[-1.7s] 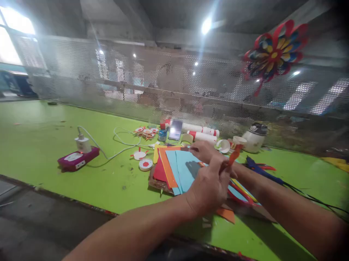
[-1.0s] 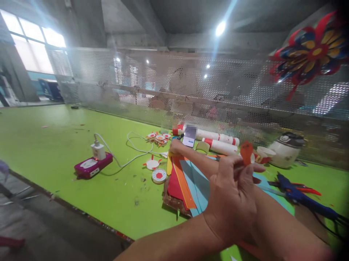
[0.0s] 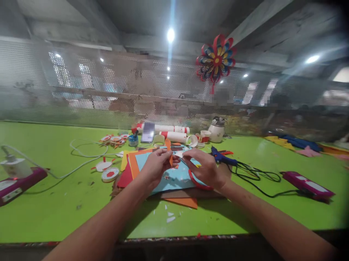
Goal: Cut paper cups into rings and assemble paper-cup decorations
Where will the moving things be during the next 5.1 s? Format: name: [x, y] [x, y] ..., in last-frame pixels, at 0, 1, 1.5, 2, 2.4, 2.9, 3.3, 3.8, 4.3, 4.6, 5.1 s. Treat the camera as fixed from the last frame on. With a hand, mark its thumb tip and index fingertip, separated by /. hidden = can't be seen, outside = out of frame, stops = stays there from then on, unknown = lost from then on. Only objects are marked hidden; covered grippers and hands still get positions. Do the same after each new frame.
orange paper cutout: [169, 151] [179, 155] [179, 156] [180, 156] [184, 160] [180, 158] [174, 154] [173, 153] [172, 153] [170, 150] [169, 150]
blue hot glue gun: [223, 158] [223, 158] [223, 158] [223, 158] [223, 158] [223, 158] [221, 157] [220, 157] [221, 155] [226, 142] [208, 155]
small white paper piece: [178, 154] [186, 162] [185, 164] [185, 165] [186, 169] [185, 166] [179, 160] [178, 159] [178, 158] [175, 156] [174, 155]
left hand: [175, 153]/[173, 155] [184, 156]/[184, 159] [184, 158]/[183, 161] [187, 161]/[184, 162] [191, 165]/[187, 166] [185, 162]/[181, 162] [179, 157]/[175, 156] [179, 157]/[173, 156] [178, 156]/[175, 156] [175, 155]/[173, 154] [173, 154]/[172, 153]
right hand: [186, 161]/[182, 159] [191, 163]/[188, 154] [190, 166]/[186, 156] [190, 163]/[186, 158] [188, 162]/[187, 163] [197, 150]/[199, 156] [222, 156]/[222, 156] [226, 162]/[221, 157] [225, 161]/[222, 154] [223, 151]/[221, 144] [210, 169]/[205, 165]

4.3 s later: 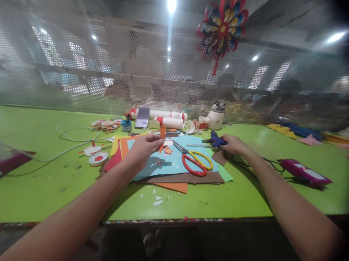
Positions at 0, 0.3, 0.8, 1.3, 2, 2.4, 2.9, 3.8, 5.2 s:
blue hot glue gun: [218, 141] [224, 128] [201, 141] [192, 143] [191, 145] stops
left hand: [168, 141]/[165, 141] [165, 139]/[163, 138] [163, 138]/[162, 138] [162, 137]/[161, 136] [166, 141]/[165, 140] stops
right hand: [222, 148]/[219, 141] [220, 137]/[218, 130] [202, 154]/[198, 151] [195, 155]/[193, 158] [194, 155]/[194, 161] [194, 157]/[197, 163] stops

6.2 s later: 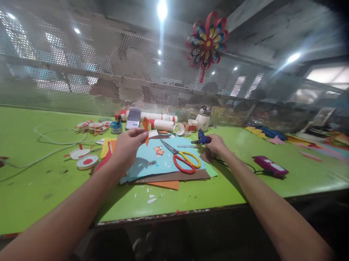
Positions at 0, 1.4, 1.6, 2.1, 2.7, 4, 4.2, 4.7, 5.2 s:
orange paper cutout: [146, 130] [158, 140] [159, 141] [161, 143] [163, 144] [166, 150] stops
small white paper piece: [153, 133] [164, 145] [164, 146] [165, 146] hidden [162, 152] stops
left hand: [151, 132]/[147, 131] [163, 144]/[159, 144] [162, 143]/[160, 143] [166, 145]/[162, 145] [165, 146]/[166, 145] [163, 150]/[163, 145] stops
right hand: [205, 144]/[204, 140] [167, 142]/[170, 147] [167, 142]/[170, 146] [165, 142]/[165, 141] [165, 144]/[167, 144] [166, 148]/[167, 149] stops

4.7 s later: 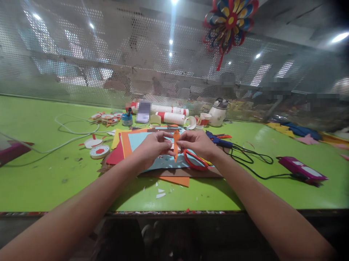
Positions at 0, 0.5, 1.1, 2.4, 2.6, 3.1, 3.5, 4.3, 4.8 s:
left hand: [174, 145]/[175, 138] [174, 144]/[174, 137] [174, 144]/[174, 137] [171, 140]/[168, 131] [171, 140]/[168, 130] [171, 140]/[168, 130] [173, 141]/[170, 129] [176, 143]/[174, 130] [176, 143]/[174, 131]
right hand: [177, 143]/[178, 145] [177, 143]/[178, 144] [177, 143]/[178, 142] [174, 147]/[174, 130] [173, 147]/[173, 130] [173, 145]/[173, 129] [178, 136]/[177, 138] [176, 138]/[180, 145] [176, 137]/[181, 145]

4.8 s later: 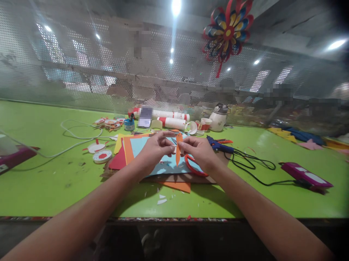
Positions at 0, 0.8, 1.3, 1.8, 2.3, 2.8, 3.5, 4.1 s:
orange paper cutout: [178, 148] [178, 147] [177, 145] [175, 145] [175, 144] [169, 140] [165, 137] [172, 142]
left hand: [177, 149]/[176, 136] [177, 148]/[175, 135] [175, 147]/[173, 135] [174, 146]/[172, 135] [174, 145]/[171, 135] [168, 143]/[166, 133] [163, 141]/[161, 132] [170, 145]/[169, 135]
right hand: [178, 143]/[182, 151] [175, 146]/[179, 152] [176, 143]/[178, 152] [172, 147]/[177, 153] [171, 148]/[175, 153] [182, 141]/[180, 129] [203, 123]/[206, 129] [175, 147]/[177, 151]

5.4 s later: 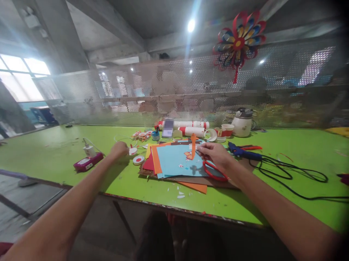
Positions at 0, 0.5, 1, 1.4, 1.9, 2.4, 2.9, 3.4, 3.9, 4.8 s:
orange paper cutout: [194, 146] [192, 145] [189, 150] [189, 152] [190, 154] [188, 155] [187, 154] [187, 153] [188, 152] [191, 146]
white paper disc with red strips: [133, 151] [175, 146] [188, 153] [189, 155] [192, 157] [192, 158] [191, 158] [190, 158] [188, 156] [192, 149]
left hand: [132, 148]/[130, 148] [173, 145]/[169, 143] [188, 153]/[186, 152] [185, 156]/[186, 151] [191, 155]/[187, 154] [192, 156]/[185, 156] [190, 155]/[184, 156] [187, 154]/[185, 154] [184, 152]/[184, 152] [182, 150]/[183, 148]
right hand: [196, 148]/[199, 152] [196, 147]/[199, 151] [192, 153]/[195, 156] [191, 155]/[196, 159] [192, 157]/[196, 162] [191, 155]/[197, 160] [192, 152]/[197, 157] [190, 153]/[196, 157] [191, 152]/[197, 154] [196, 146]/[200, 147]

